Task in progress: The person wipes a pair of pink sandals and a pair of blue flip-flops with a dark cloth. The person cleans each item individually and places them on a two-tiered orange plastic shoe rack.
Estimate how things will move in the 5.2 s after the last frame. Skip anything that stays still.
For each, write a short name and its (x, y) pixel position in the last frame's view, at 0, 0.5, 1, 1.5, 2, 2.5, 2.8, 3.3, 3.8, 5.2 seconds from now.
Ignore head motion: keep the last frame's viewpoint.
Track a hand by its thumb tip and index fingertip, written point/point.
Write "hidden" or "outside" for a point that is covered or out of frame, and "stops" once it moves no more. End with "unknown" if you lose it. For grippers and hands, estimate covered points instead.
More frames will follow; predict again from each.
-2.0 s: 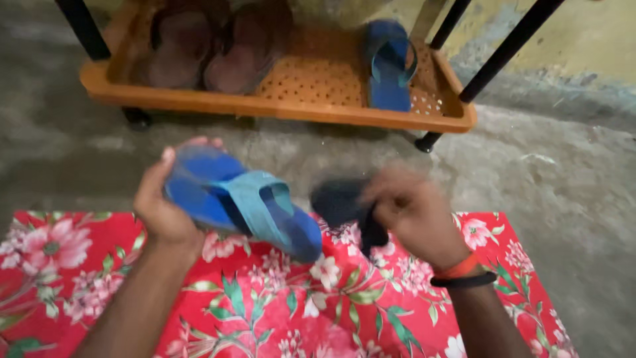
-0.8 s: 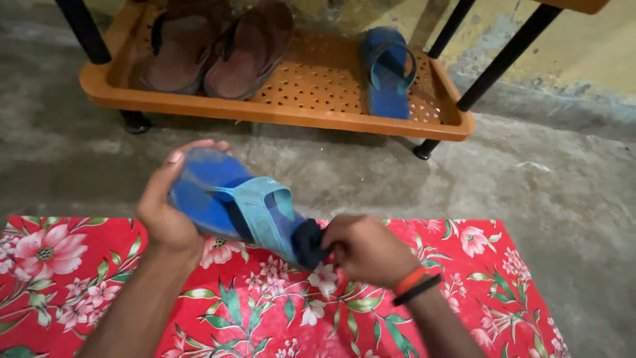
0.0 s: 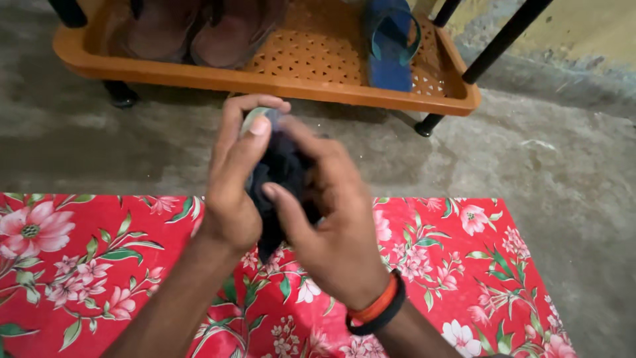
blue flip-flop with light blue strap: (258, 164) (234, 170) (240, 189) (283, 174) (443, 127) (432, 108) (425, 62) (421, 55) (419, 52) (423, 57)
blue flip-flop with light blue strap: (390, 46) (390, 46) (390, 46) (390, 46) (400, 43) (372, 49) (367, 45) (364, 47) (370, 45) (372, 50)
dark cloth: (283, 189) (234, 197) (309, 194) (352, 186) (473, 159) (483, 91) (451, 81) (441, 86) (432, 75) (438, 82)
left hand: (250, 133)/(273, 115) (174, 131)/(208, 116) (149, 139)/(186, 135) (221, 103)/(273, 101) (406, 50)/(401, 23) (377, 54)/(355, 39) (374, 45)/(357, 27) (365, 57)/(350, 35) (373, 59)/(360, 34) (371, 57)/(359, 40)
right hand: (273, 193)/(290, 128) (261, 235)/(246, 219) (321, 209)/(311, 182) (337, 204)/(338, 166) (472, 135)/(466, 127) (472, 87)/(482, 86) (444, 79)/(447, 66) (430, 95)/(437, 80) (409, 84)/(419, 70) (413, 98)/(439, 76)

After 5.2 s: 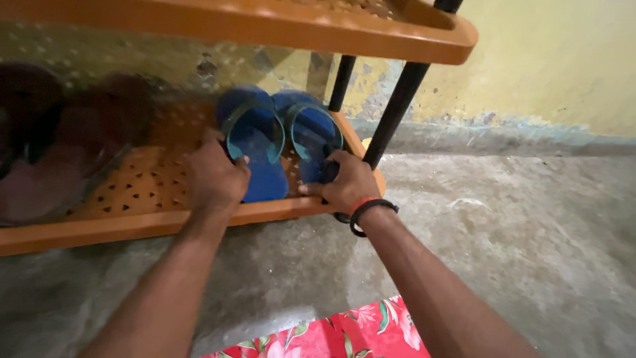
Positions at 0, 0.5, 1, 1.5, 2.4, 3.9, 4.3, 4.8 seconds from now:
blue flip-flop with light blue strap: (312, 141) (304, 137) (294, 167) stops
dark cloth: (329, 169) (323, 178) (284, 351) outside outside outside outside outside
left hand: (245, 157)/(226, 141) (253, 209)/(235, 181) outside outside outside outside outside outside
right hand: (303, 192)/(331, 161) (312, 177)/(325, 173) outside outside outside outside outside outside

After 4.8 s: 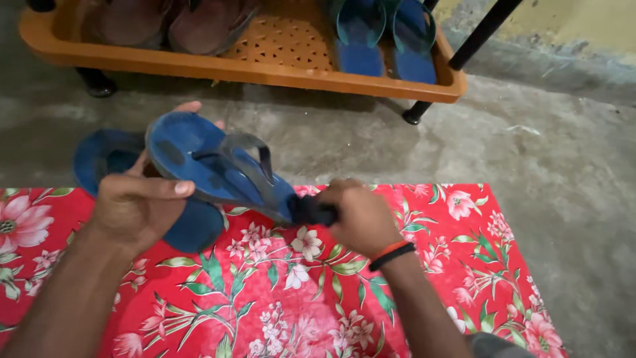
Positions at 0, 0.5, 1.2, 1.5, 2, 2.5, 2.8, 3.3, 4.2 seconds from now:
dark cloth: (313, 211) (320, 184) (318, 229) (457, 98) (327, 141) (323, 202) (445, 74) (368, 81) (391, 129)
left hand: (180, 190)/(197, 107) (173, 201)/(199, 118) (169, 187)/(188, 105) (166, 186)/(189, 105) (168, 191)/(191, 113) (166, 192)/(187, 112) (166, 187)/(188, 110) (169, 190)/(192, 110) (173, 187)/(191, 116)
right hand: (328, 211)/(315, 196) (354, 201)/(343, 182) (343, 230)/(327, 225) (391, 145)/(395, 127) (349, 178)/(352, 155) (353, 207)/(326, 189) (438, 143)/(447, 122) (374, 163)/(361, 136) (376, 173)/(367, 158)

